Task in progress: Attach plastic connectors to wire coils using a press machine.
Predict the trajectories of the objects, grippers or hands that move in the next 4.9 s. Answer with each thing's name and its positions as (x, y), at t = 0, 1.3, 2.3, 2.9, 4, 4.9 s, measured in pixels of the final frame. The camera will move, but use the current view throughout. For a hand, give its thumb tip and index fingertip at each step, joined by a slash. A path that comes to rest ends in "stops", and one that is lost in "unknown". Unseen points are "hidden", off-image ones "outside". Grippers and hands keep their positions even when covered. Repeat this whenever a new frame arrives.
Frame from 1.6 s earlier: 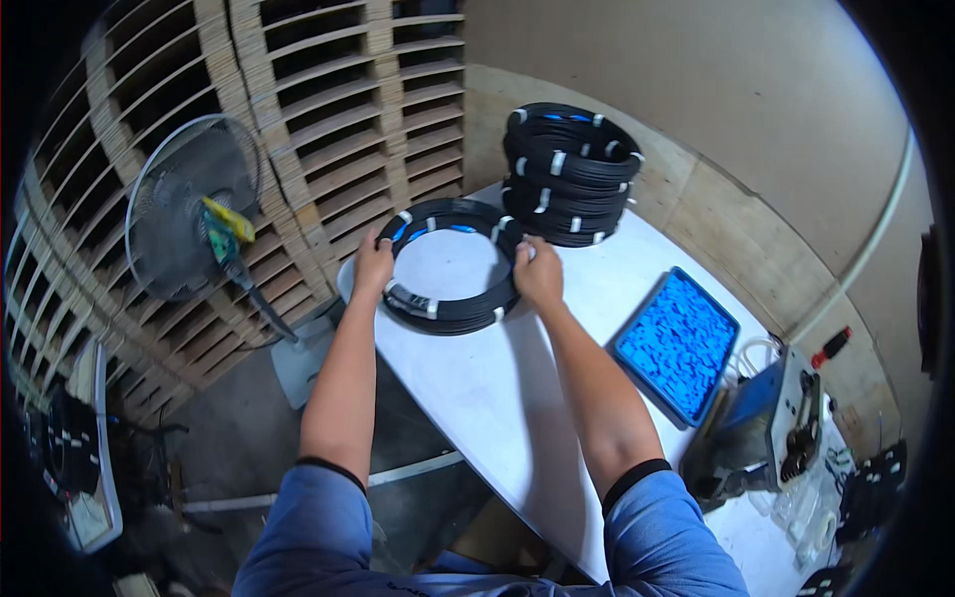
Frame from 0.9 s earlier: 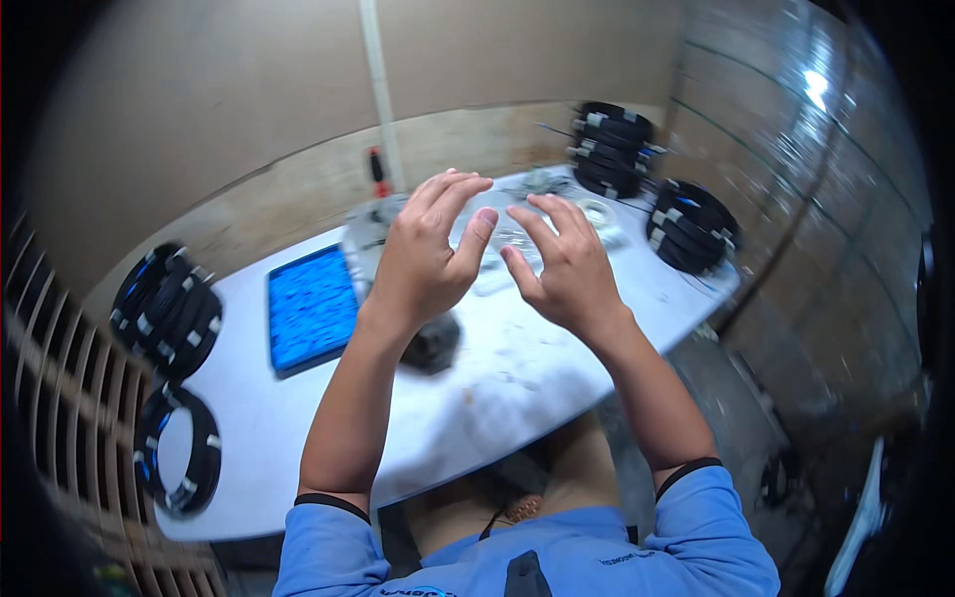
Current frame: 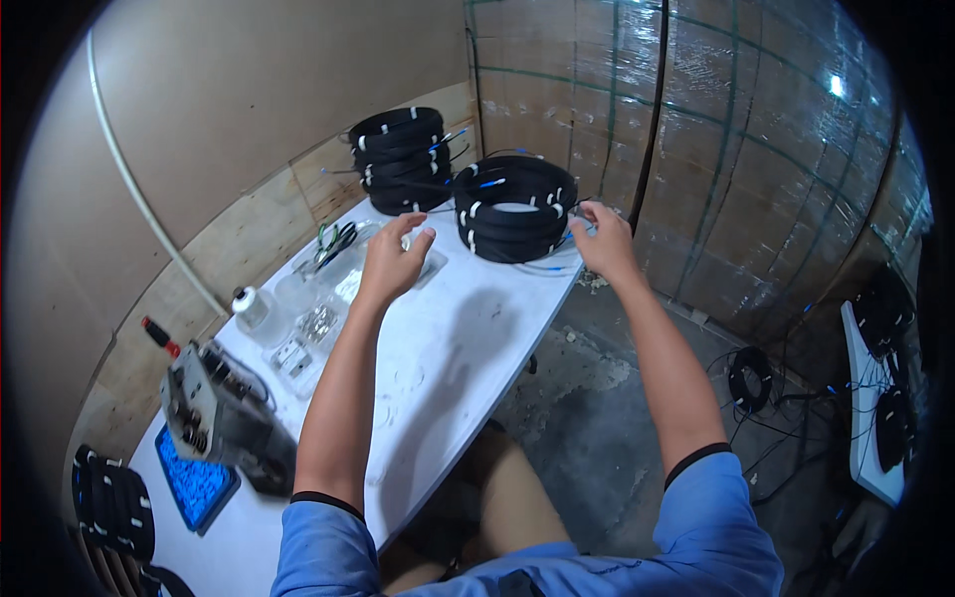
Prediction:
black cable coil with loose ends: (515, 188) (517, 204) (511, 202) (540, 191) (486, 290) (442, 310)
left hand: (429, 231)/(421, 218) (473, 212)/(462, 200) (469, 213)/(450, 200) (488, 200)/(475, 193) (418, 286)/(406, 290) (372, 307)/(362, 301)
right hand: (576, 222)/(583, 207) (569, 207)/(574, 197) (569, 204)/(578, 192) (603, 189)/(619, 168) (519, 203)/(502, 167) (452, 228)/(441, 206)

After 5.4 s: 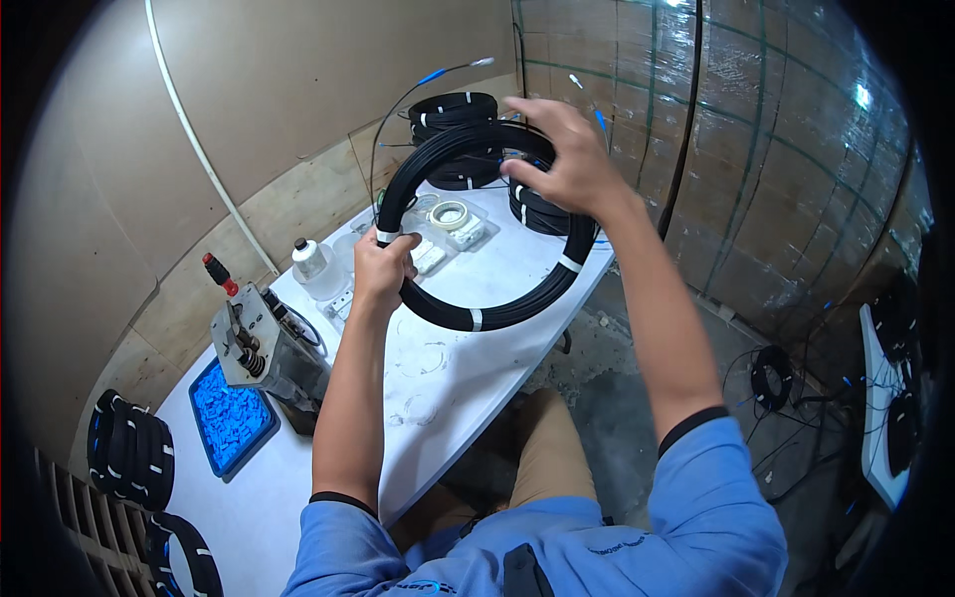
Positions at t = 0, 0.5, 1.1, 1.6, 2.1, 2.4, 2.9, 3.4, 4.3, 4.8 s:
black cable coil with loose ends: (486, 224) (468, 213) (477, 216) (477, 243) (479, 257) (477, 254) (467, 220) (491, 196) (492, 220) (477, 213)
left hand: (418, 237)/(409, 235) (404, 251)/(390, 264) (413, 249)/(396, 261) (412, 273)/(395, 283) (414, 284)/(399, 289) (412, 282)/(397, 287) (414, 270)/(401, 281) (430, 201)/(378, 163) (421, 189)/(417, 196) (397, 218)/(395, 237)
right hand: (512, 159)/(513, 100) (536, 211)/(541, 200) (548, 221)/(553, 209) (546, 205)/(552, 190) (539, 222)/(549, 191) (542, 220)/(551, 189) (539, 246)/(538, 251) (554, 196)/(562, 191) (558, 177)/(557, 170) (549, 217)/(558, 211)

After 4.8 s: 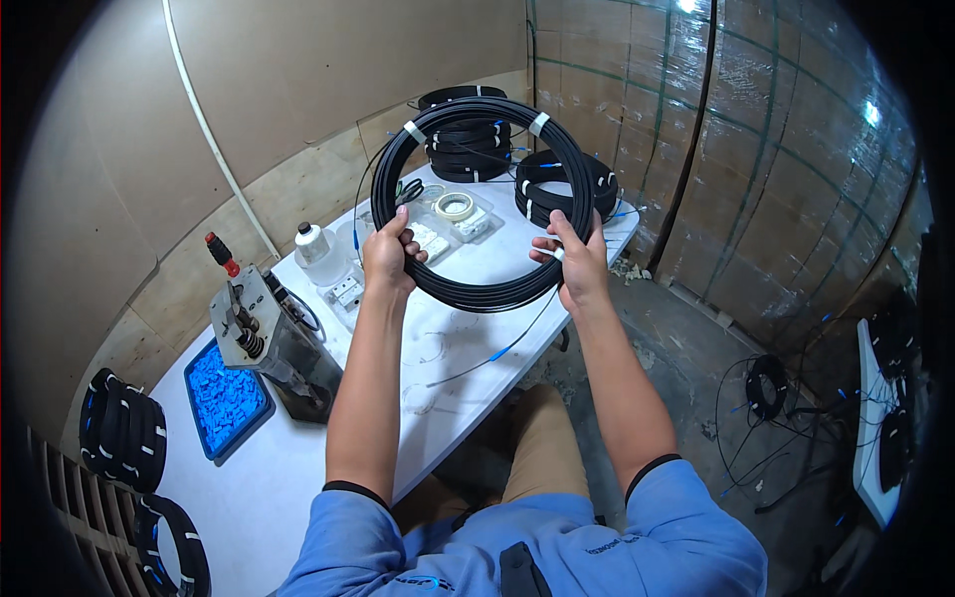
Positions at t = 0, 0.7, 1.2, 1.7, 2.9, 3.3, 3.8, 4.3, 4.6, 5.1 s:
black cable coil with loose ends: (483, 204) (514, 203) (492, 238) (490, 263) (492, 303) (489, 302) (491, 301) (490, 303) (498, 307) (498, 302)
left hand: (403, 206)/(399, 225) (416, 234)/(399, 253) (421, 226)/(413, 230) (427, 252)/(421, 251) (433, 305)/(418, 300) (433, 304)/(417, 301) (434, 302)/(417, 300) (435, 308)/(416, 302) (444, 309)/(425, 305) (440, 299)/(425, 300)
right hand: (554, 212)/(564, 206) (583, 217)/(593, 203) (558, 221)/(568, 219) (555, 248)/(555, 240) (547, 286)/(556, 281) (548, 286)/(557, 281) (548, 286)/(557, 281) (533, 272)/(547, 261) (487, 254)/(499, 248) (429, 294)/(424, 293)

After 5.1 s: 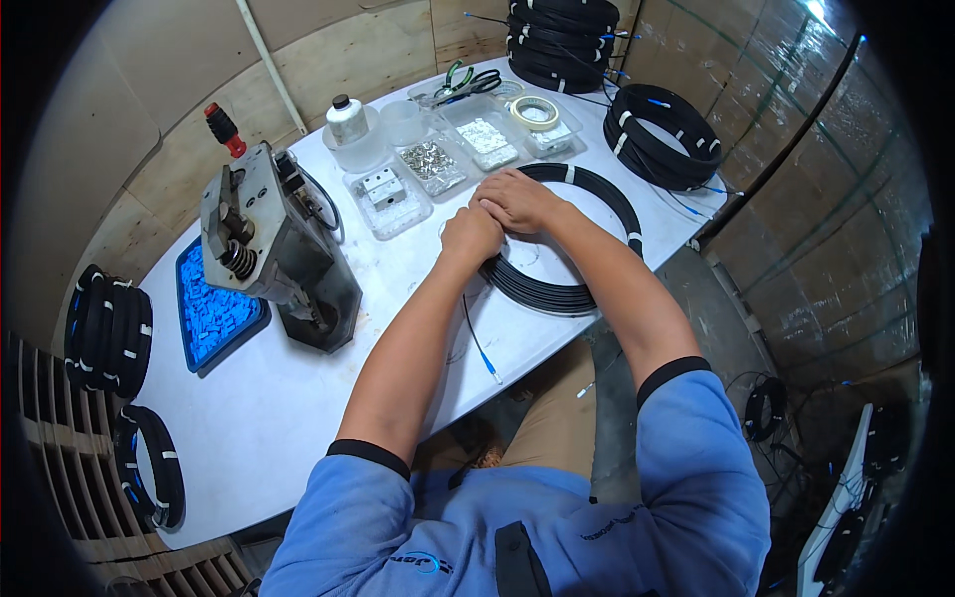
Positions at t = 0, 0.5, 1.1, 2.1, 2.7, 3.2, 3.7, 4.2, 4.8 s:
black cable coil with loose ends: (560, 237) (553, 240) (557, 237) (559, 242) (555, 236) (553, 245) (540, 250) (531, 249) (529, 255)
left hand: (492, 215)/(473, 210) (488, 223)/(470, 215) (489, 216)/(468, 210) (493, 218)/(470, 216) (424, 284)/(422, 281) (348, 331)/(347, 318) (322, 327)/(322, 320) (314, 323)/(315, 315) (314, 318)/(315, 310)
right hand: (482, 207)/(475, 203) (565, 188)/(547, 160) (608, 266)/(635, 236) (519, 178)/(524, 169) (441, 284)/(434, 271) (397, 297)/(392, 289) (349, 319)/(353, 306) (366, 298)/(349, 294) (363, 305)/(351, 297)

